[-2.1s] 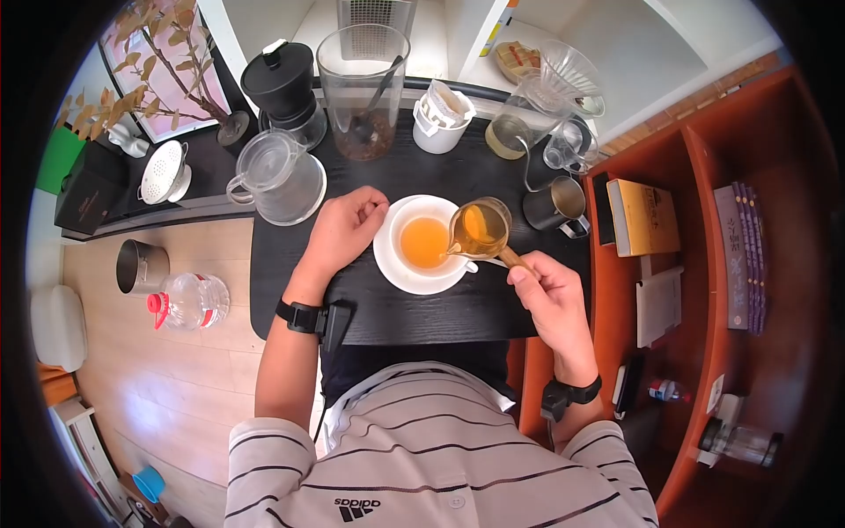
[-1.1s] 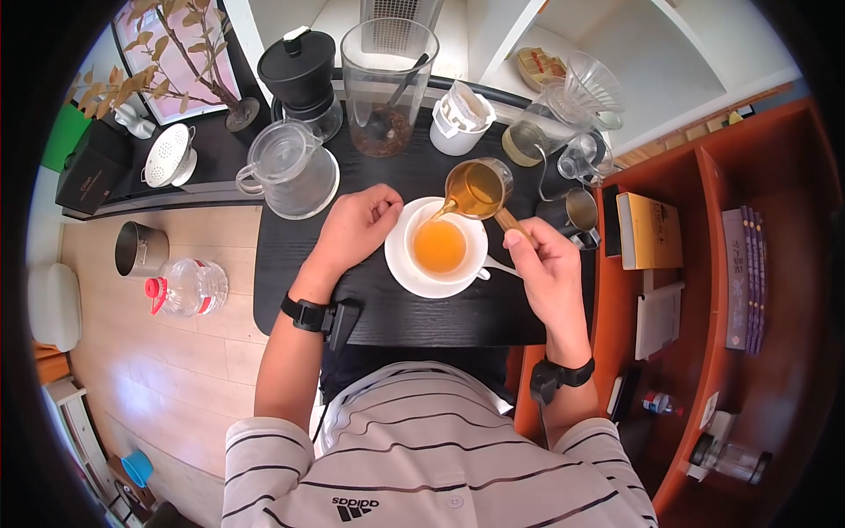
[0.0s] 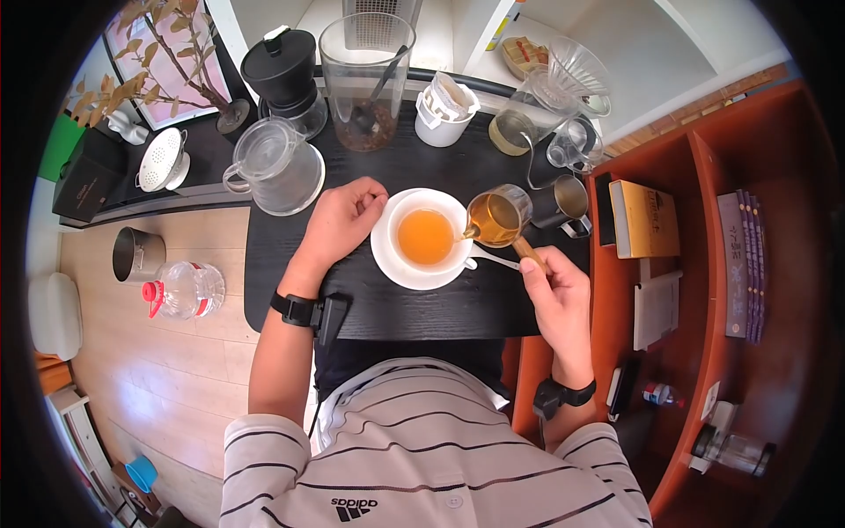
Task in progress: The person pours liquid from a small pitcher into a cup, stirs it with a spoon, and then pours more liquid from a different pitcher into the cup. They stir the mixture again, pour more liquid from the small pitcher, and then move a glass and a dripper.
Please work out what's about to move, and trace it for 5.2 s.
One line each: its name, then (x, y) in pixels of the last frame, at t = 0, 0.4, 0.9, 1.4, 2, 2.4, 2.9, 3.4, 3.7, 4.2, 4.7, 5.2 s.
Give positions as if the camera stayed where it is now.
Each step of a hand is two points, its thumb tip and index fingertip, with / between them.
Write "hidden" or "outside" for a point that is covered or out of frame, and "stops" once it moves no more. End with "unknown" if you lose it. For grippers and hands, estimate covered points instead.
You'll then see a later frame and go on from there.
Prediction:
small glass pitcher with wooden handle: (498, 216) (470, 213) (463, 178) (495, 187) (485, 224) (450, 211) (470, 178) (498, 208) (494, 228) (452, 224) (465, 183) (472, 219)
right hand: (520, 261)/(521, 271) (495, 259)/(498, 264) (488, 226)/(492, 232) (517, 233)/(519, 243) (505, 274)/(509, 275) (476, 260)/(482, 258) (491, 227)/(497, 228) (517, 254)/(523, 253) (513, 275)/(522, 270) (476, 274)/(484, 262) (488, 235)/(499, 228) (494, 267)/(506, 256)

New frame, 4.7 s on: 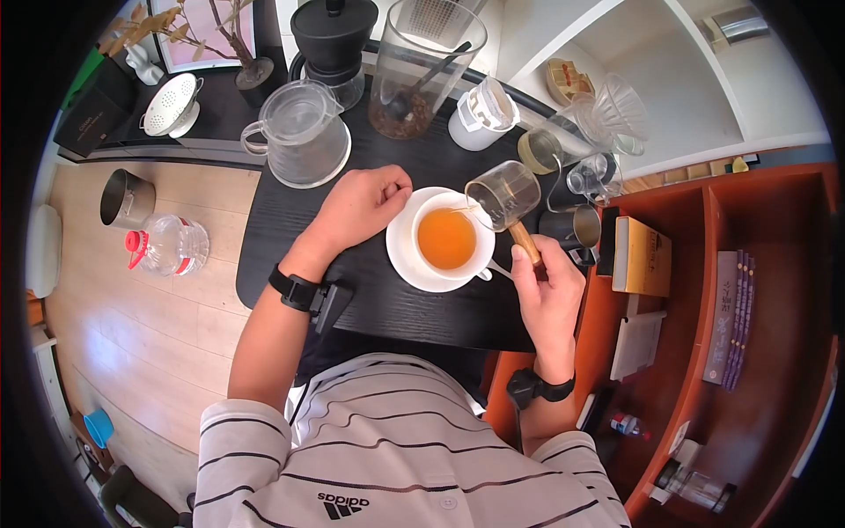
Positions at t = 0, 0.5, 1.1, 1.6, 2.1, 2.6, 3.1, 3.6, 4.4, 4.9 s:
small glass pitcher with wooden handle: (502, 195) (501, 232) (503, 236) (542, 217) (520, 208) stops
right hand: (513, 250)/(525, 245) (511, 282)/(525, 274) (511, 285)/(525, 273) (554, 256)/(540, 265) (541, 236)/(524, 255) (551, 251)/(543, 261) stops

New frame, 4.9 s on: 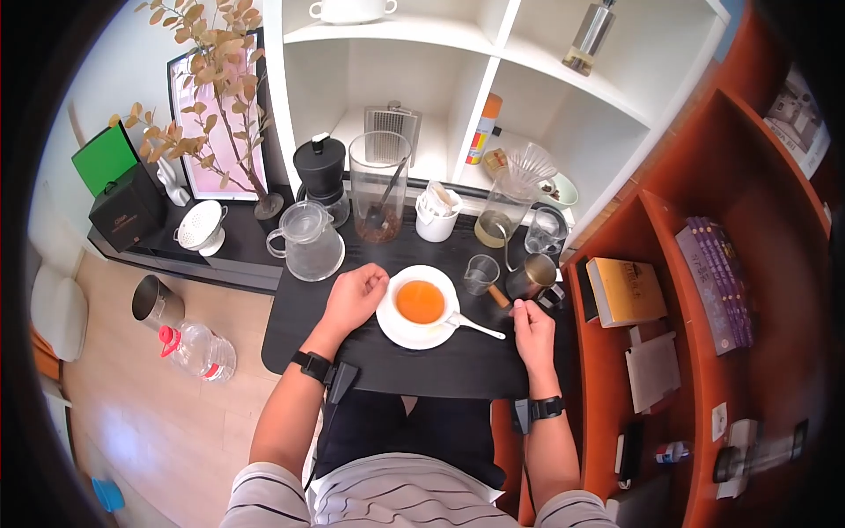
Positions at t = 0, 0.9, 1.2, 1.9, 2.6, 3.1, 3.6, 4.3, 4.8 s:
small glass pitcher with wooden handle: (482, 275) (482, 275) (482, 275) (484, 274) (484, 273) (484, 273) (482, 266) (478, 251) (478, 251)
right hand: (518, 301)/(515, 315) (514, 301)/(517, 313) (514, 302)/(516, 313) (497, 302)/(508, 309) (490, 305)/(507, 313) (490, 309)/(506, 319) (494, 297)/(505, 308) (497, 298)/(502, 303) (482, 327)/(489, 323)

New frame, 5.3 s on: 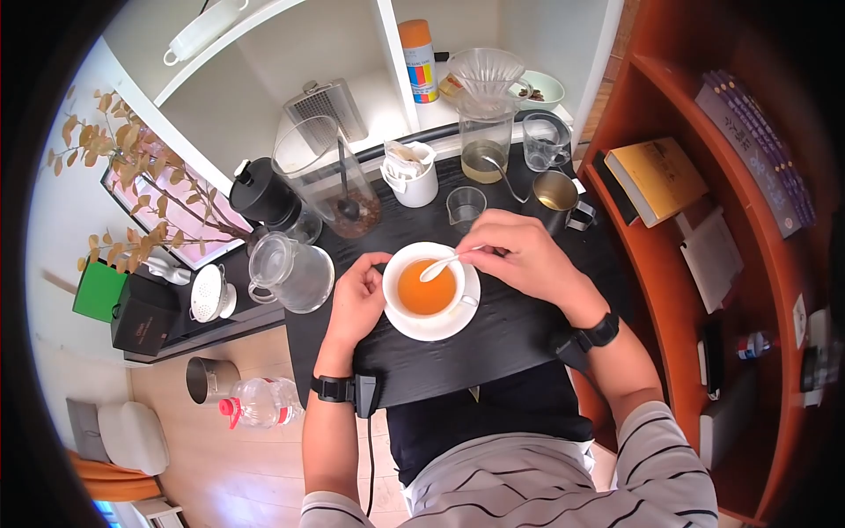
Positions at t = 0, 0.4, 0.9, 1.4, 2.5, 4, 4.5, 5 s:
white spoon: (449, 260) (439, 254) (450, 270) (435, 250) (429, 272) (433, 257) (425, 268) (432, 282)
right hand: (466, 259)/(464, 250) (444, 253)/(446, 241) (455, 244)/(449, 244) (455, 242)/(444, 238) (450, 260)/(442, 255) (453, 253)/(446, 247) (451, 265)/(441, 259) (451, 269)/(443, 263)

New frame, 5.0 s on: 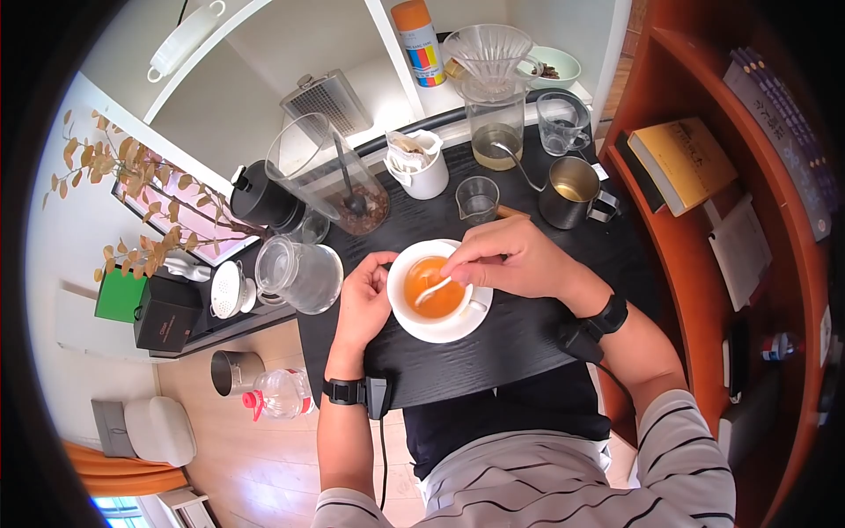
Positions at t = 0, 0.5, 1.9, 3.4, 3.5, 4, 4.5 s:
white spoon: (437, 286) (447, 287) (433, 263) (426, 278) (426, 273) (453, 275) (442, 285)
right hand: (456, 274)/(448, 267) (458, 270)/(449, 262) (454, 262)/(449, 254) (448, 271)/(438, 262) (448, 266)/(438, 256) (467, 241)/(465, 244) (460, 242)/(457, 243)

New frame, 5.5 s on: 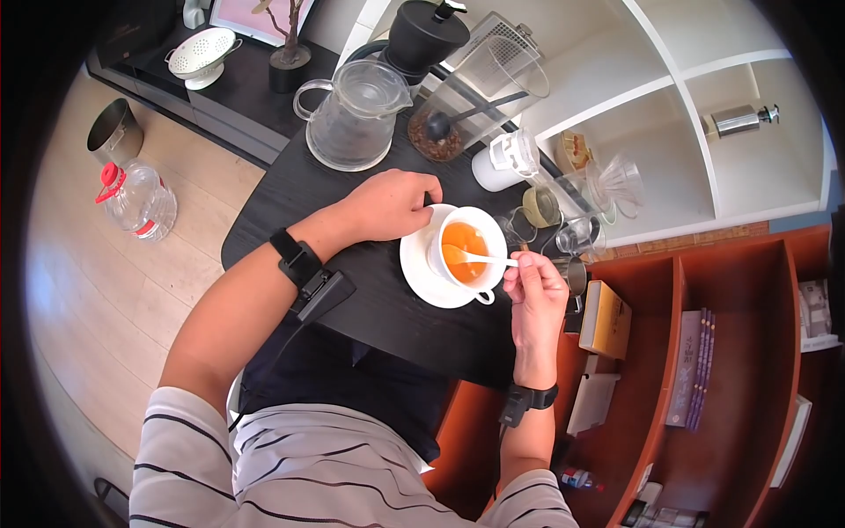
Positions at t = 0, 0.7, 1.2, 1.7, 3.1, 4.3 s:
white spoon: (481, 259) (525, 251) (499, 259) (487, 258) (484, 266) (479, 267)
right hand: (526, 254)/(513, 251) (565, 267)/(560, 257) (534, 261)/(528, 255) (540, 258)/(527, 252) (534, 262)/(520, 256) (517, 273)/(508, 267)

